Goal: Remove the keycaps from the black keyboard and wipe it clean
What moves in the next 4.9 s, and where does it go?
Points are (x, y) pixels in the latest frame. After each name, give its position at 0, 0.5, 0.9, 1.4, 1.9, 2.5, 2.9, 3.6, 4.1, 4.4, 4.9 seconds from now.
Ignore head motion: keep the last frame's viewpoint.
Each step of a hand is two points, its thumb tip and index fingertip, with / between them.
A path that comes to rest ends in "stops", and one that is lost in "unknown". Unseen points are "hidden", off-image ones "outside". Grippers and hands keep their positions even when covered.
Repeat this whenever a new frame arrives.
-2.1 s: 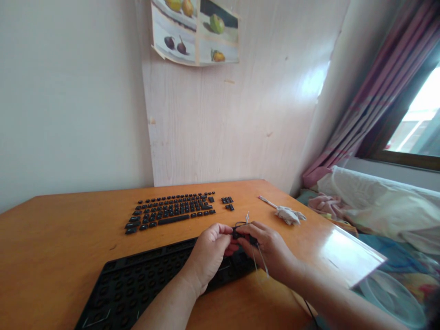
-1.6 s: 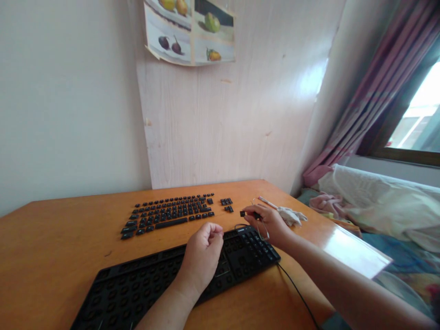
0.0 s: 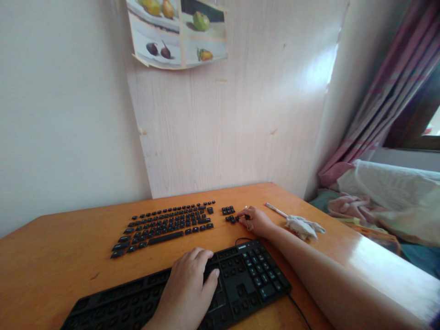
wire keycap puller with black handle: (247, 217) (247, 217) (247, 217) (252, 214) (277, 208) (277, 204) (277, 202) (253, 223) (254, 213) (255, 219) (259, 231)
left hand: (213, 271)/(216, 259) (213, 270)/(216, 258) (213, 270)/(216, 258) (214, 270)/(216, 257) (214, 270)/(216, 258) (215, 269)/(216, 257) (215, 270)/(216, 257) (216, 271)/(217, 259) (217, 272)/(217, 260) (236, 300)/(217, 257) outside/(218, 255)
right hand: (242, 220)/(239, 218) (242, 220)/(239, 217) (241, 221)/(239, 217) (249, 215)/(246, 212) (276, 211)/(273, 207) (285, 211)/(284, 210) (274, 202)/(274, 200) (240, 230)/(246, 236) (242, 217)/(246, 223) (243, 222)/(250, 226) (246, 235)/(255, 243)

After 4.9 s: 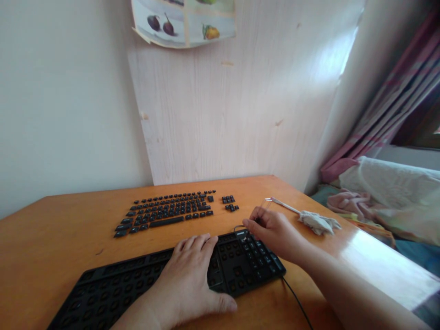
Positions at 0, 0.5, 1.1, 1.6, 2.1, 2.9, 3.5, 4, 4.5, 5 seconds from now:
wire keycap puller with black handle: (257, 218) (252, 226) (249, 230) (249, 229) (254, 224) (267, 205) (263, 208) (251, 224) (244, 241) (242, 243)
black keycap: hidden hidden hidden hidden (243, 242) (257, 215) (247, 214) (236, 230) (221, 251) (220, 245)
left hand: (232, 307)/(216, 240) (231, 305)/(217, 240) (234, 306)/(217, 241) (234, 306)/(218, 240) (233, 306)/(218, 240) (232, 304)/(218, 241) (234, 275)/(218, 238) (219, 255)/(218, 236) (219, 256)/(228, 251) (223, 260)/(229, 260)
right hand: (245, 221)/(253, 230) (241, 226)/(247, 234) (241, 231)/(248, 237) (241, 229)/(245, 234) (245, 226)/(250, 234) (258, 205)/(262, 212) (251, 205)/(255, 212) (239, 224)/(236, 225) (238, 243)/(230, 243) (233, 246)/(229, 247)

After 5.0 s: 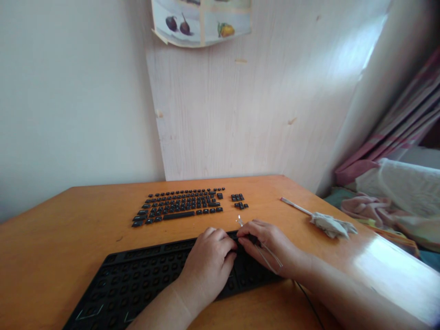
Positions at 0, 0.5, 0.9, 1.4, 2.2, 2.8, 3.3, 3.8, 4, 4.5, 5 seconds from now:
wire keycap puller with black handle: (252, 239) (253, 238) (254, 241) (250, 242) (255, 236) (253, 242) (254, 238) (273, 211) (272, 212) (272, 212) (282, 202)
black keycap: (231, 240) (230, 234) (235, 237) (233, 237) (237, 234) (237, 239) (239, 237) (263, 212) stops
left hand: (234, 254)/(239, 255) (229, 231)/(234, 232) (234, 236)/(237, 239) (234, 240)/(232, 232) (230, 235)/(230, 231) (238, 242)/(237, 238) (236, 239)/(231, 227) (227, 232)/(225, 229) (228, 233)/(226, 232) (226, 234)/(225, 234) (226, 239)/(227, 238)
right hand: (244, 242)/(240, 242) (244, 240)/(239, 239) (241, 243)/(236, 241) (239, 247)/(233, 240) (244, 239)/(242, 233) (238, 251)/(239, 240) (244, 244)/(239, 237) (265, 214)/(263, 213) (265, 215)/(262, 212) (265, 215)/(263, 211) (271, 201)/(272, 205)

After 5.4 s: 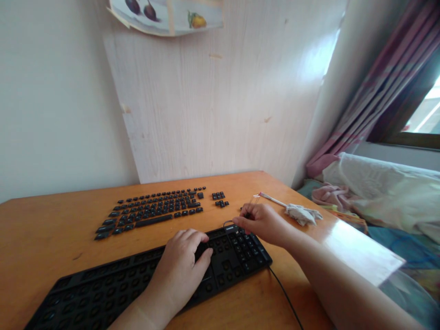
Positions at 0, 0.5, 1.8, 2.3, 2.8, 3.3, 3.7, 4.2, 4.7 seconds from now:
wire keycap puller with black handle: (246, 215) (243, 220) (254, 204) (243, 222) (236, 236) (234, 237) (230, 242) (259, 201) (258, 205)
black keycap: hidden hidden (238, 223) (218, 236) (215, 241) (212, 238) (212, 241) (248, 202) (247, 207)
left hand: (208, 250)/(210, 245) (210, 251)/(211, 246) (211, 253)/(211, 247) (216, 245)/(215, 234) (219, 245)/(216, 242) (216, 243)/(215, 240) (216, 245)/(215, 234) (214, 238)/(208, 227) (214, 239)/(210, 227)
right hand: (235, 221)/(242, 225) (232, 224)/(239, 230) (241, 205)/(247, 213) (228, 222)/(233, 233) (220, 239)/(222, 244) (221, 240)/(215, 235) (220, 249)/(212, 243) (250, 204)/(248, 204) (251, 209)/(249, 208)

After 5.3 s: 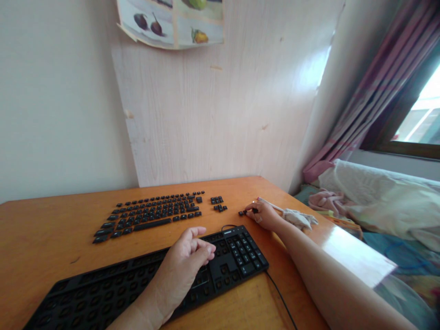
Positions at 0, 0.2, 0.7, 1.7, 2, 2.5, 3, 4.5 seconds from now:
wire keycap puller with black handle: (255, 210) (255, 210) (261, 201) (244, 221) (245, 218) (248, 214) (246, 219) (237, 237)
left hand: (213, 243)/(209, 232) (213, 243)/(209, 231) (213, 243)/(209, 232) (209, 245)/(208, 237) (210, 246)/(210, 239) (211, 252)/(212, 244) (212, 255)/(215, 244) (213, 247)/(213, 242)
right hand: (249, 214)/(245, 212) (248, 215)/(246, 212) (251, 201)/(249, 204) (234, 228)/(241, 231) (238, 224)/(244, 230) (241, 222)/(245, 226) (241, 223)/(244, 228) (223, 237)/(215, 230)

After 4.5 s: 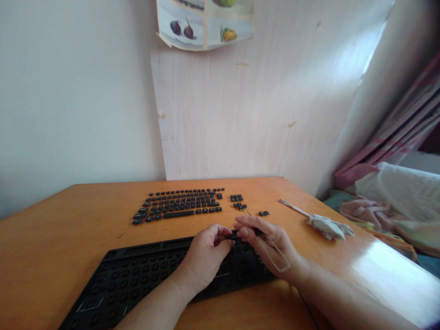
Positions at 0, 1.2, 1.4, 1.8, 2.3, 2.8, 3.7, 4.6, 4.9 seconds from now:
wire keycap puller with black handle: (260, 235) (273, 210) (284, 204) (283, 208) (280, 211) (280, 211) (304, 199) (300, 197) (289, 199)
black keycap: (232, 236) (257, 206) (272, 202) (275, 209) stops
left hand: (234, 241)/(234, 237) (232, 241)/(231, 227) stops
right hand: (245, 233)/(237, 225) (261, 212)/(259, 209) (274, 206)/(273, 205) (276, 213)/(274, 211) (275, 213)/(271, 212) (274, 214)/(270, 210) (297, 199)/(296, 196) (289, 192)/(287, 193) (279, 200)/(281, 204)

